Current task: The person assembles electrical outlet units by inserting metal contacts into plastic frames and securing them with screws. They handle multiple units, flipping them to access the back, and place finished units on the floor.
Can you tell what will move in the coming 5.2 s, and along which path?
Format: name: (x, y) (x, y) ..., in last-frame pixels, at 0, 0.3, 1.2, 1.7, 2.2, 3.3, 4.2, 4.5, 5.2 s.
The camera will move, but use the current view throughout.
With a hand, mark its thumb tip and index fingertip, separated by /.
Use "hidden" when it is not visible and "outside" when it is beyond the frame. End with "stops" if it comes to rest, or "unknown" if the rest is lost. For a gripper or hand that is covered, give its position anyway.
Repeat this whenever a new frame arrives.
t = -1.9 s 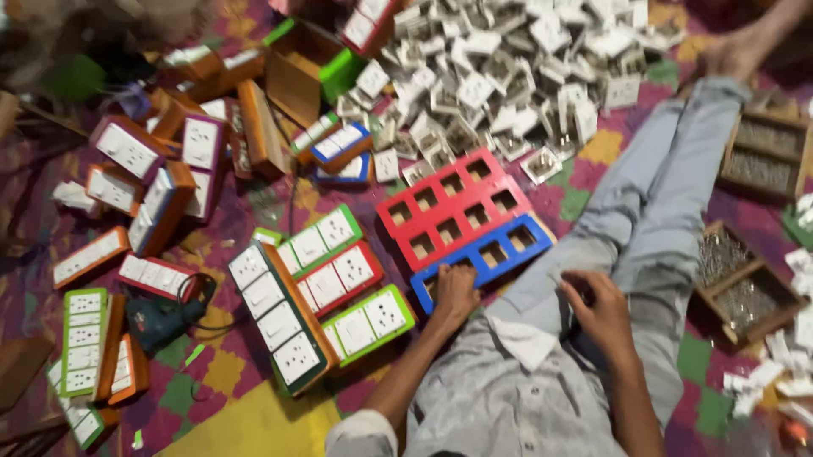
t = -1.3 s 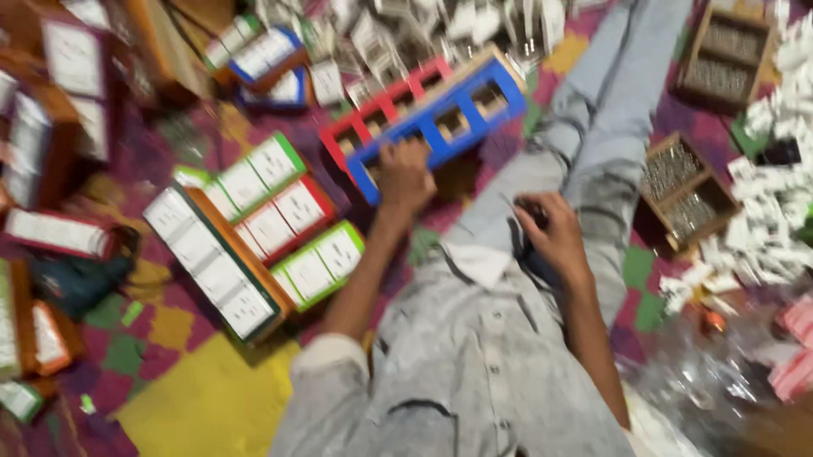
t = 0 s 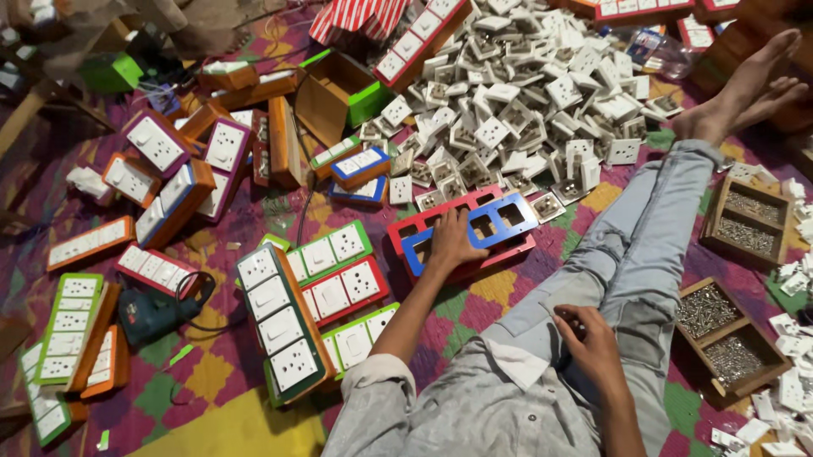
blue four-hole faceplate: (470, 234) (470, 231) (592, 360) (679, 422) (658, 380) (653, 376) outside outside outside
left hand: (492, 253)/(468, 204) (493, 251)/(468, 203) (581, 399)/(616, 328) (601, 347)/(612, 361) (595, 329)/(608, 343) (598, 326)/(614, 337) (410, 421)/(422, 394) (443, 377)/(456, 348) (445, 418)/(448, 381)
right hand: (558, 321)/(560, 309) (557, 316)/(559, 305) (684, 428)/(674, 414) outside (602, 367)/(631, 353) (590, 380)/(609, 356) unknown

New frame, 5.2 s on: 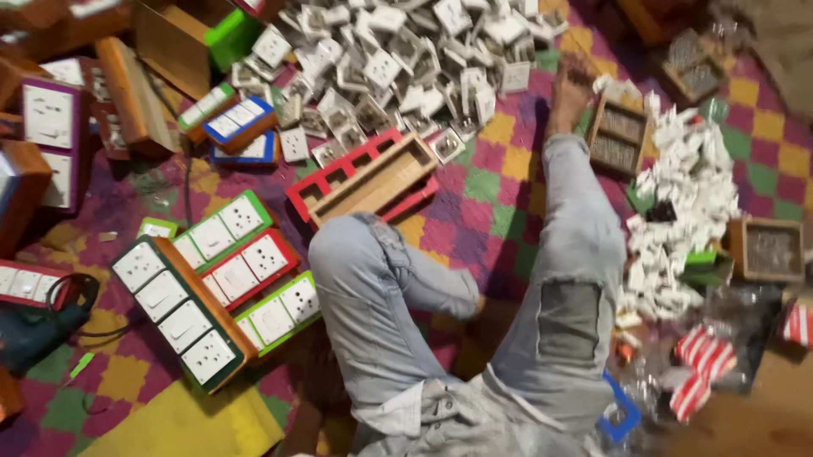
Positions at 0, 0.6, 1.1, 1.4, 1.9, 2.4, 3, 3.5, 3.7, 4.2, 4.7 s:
blue four-hole faceplate: (616, 409) (599, 380) (590, 343) (590, 338) hidden hidden (608, 250) (541, 243) (532, 237) (464, 217) (440, 230)
left hand: (377, 355)/(376, 323) (363, 366)/(348, 335) (362, 361)/(344, 334) (362, 363)/(346, 331) (363, 359)/(349, 328) (366, 365)/(352, 335) (362, 346)/(355, 329) (421, 260)/(440, 247) (439, 243)/(447, 231) (413, 235)/(420, 234) (411, 232)/(416, 237)
right hand: (613, 49)/(600, 48) (584, 48)/(578, 46) (592, 37)/(583, 33) (573, 43)/(576, 26) unknown

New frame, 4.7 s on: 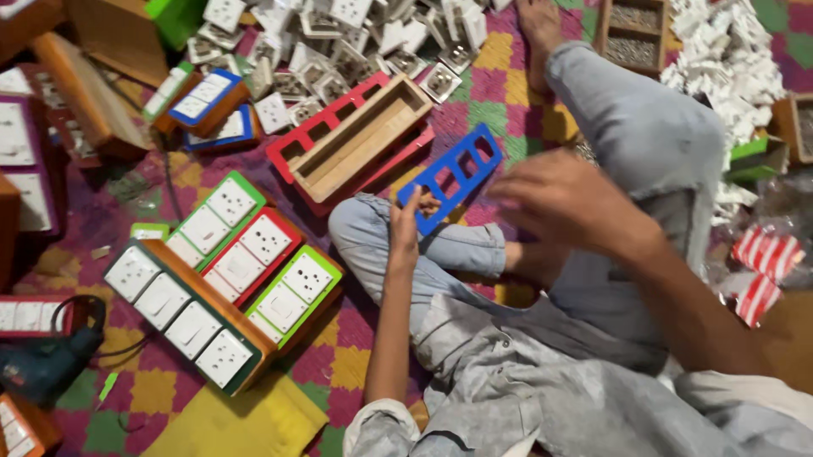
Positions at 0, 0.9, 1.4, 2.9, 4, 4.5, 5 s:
blue four-hole faceplate: (450, 179) (412, 145) (410, 149) (435, 153) (442, 170) (469, 208) (464, 240)
left hand: (418, 187)/(425, 191) (344, 215)/(367, 186) (342, 220)/(363, 190) (357, 211)/(383, 189) (381, 215)/(397, 205) (384, 248)/(405, 233) (388, 265)/(414, 243)
right hand: (515, 212)/(507, 190) (611, 198)/(618, 195) (607, 204)/(613, 203) (635, 165)/(634, 164) (528, 125)/(531, 121) unknown

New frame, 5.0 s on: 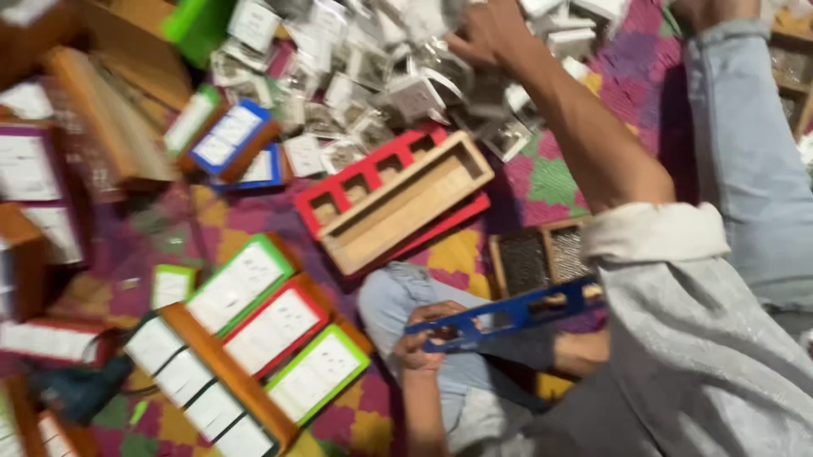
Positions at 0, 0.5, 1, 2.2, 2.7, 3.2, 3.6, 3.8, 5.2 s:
blue four-hole faceplate: (506, 317) (535, 350) (540, 275) (491, 212) (490, 211) (490, 216) (485, 220) (484, 219) (473, 231)
left hand: (418, 336)/(449, 309) (436, 311)/(471, 300) (439, 265)/(463, 259) (415, 234)/(441, 215) (415, 232)/(440, 212) (424, 231)/(447, 216) (421, 230)/(442, 217) (424, 226)/(438, 218) (414, 255)/(437, 235)

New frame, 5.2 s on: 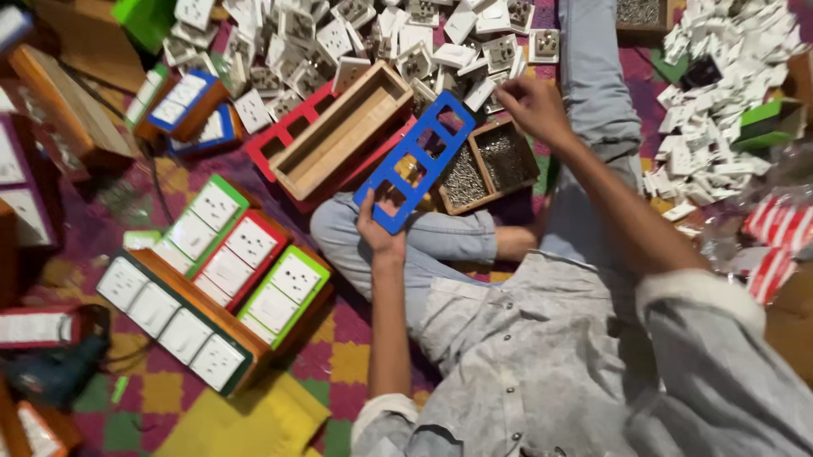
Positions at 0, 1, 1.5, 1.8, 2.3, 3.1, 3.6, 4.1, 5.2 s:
blue four-hole faceplate: (415, 161) (405, 169) (423, 158) (484, 148) (524, 148) (426, 136) (437, 132) (455, 132) (460, 133)
white square socket module: hidden (452, 56) (501, 104) (541, 155) (477, 195) (385, 192) (395, 192) (410, 183) (414, 188)
left hand: (366, 190)/(385, 171) (363, 192)/(377, 174) (368, 195)/(381, 178) (415, 187)/(436, 174) (435, 195)/(460, 181) (382, 193)/(384, 175) (394, 191)/(391, 176) (409, 177)/(407, 161) (417, 189)/(410, 175)
right hand: (491, 92)/(494, 93) (449, 93)/(435, 70) (499, 120)/(521, 95) (532, 186)/(560, 142) (473, 222)/(499, 193) (496, 187)/(495, 177) (473, 191)/(473, 187) (472, 183)/(469, 177) (482, 191)/(482, 184)

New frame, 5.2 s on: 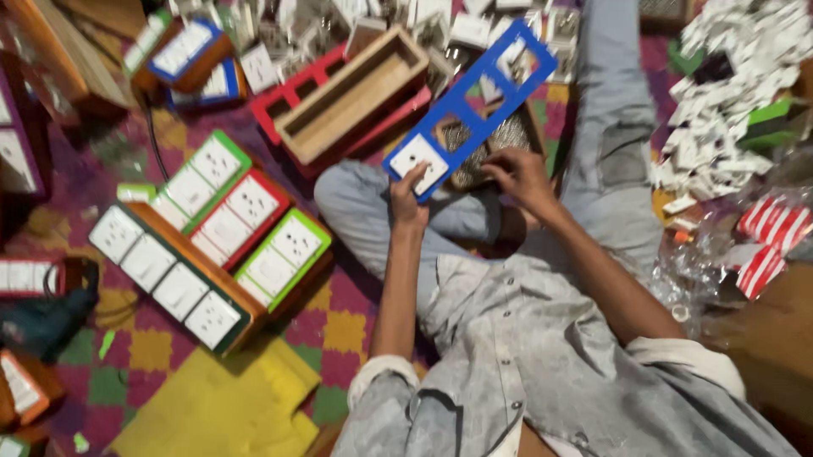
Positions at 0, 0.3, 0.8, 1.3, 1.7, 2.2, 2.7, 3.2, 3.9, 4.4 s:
blue four-hole faceplate: (470, 110) (497, 129) (527, 158) (529, 160) (530, 164) (526, 141) (565, 147) (492, 135) (425, 119) (439, 121)
white square socket module: (418, 164) (434, 175) (460, 191) (462, 192) (461, 192) (438, 181) (478, 181) (464, 176) (440, 172) (449, 179)
left hand: (422, 165)/(415, 150) (437, 180)/(427, 168) (464, 195)/(467, 179) (469, 199)/(470, 175) (469, 198)/(467, 169) (442, 181)/(437, 156) (498, 211)/(479, 155) (480, 189)/(458, 152) (399, 166)/(440, 145) (409, 167)/(455, 152)
right hand: (487, 172)/(487, 165) (510, 189)/(509, 183) (488, 176)/(492, 171) (476, 176)/(489, 169) (474, 177)/(482, 160) (556, 172)/(561, 168) (550, 168)/(531, 170) (549, 136)/(518, 147) (508, 147)/(511, 148) (507, 145)/(509, 147)

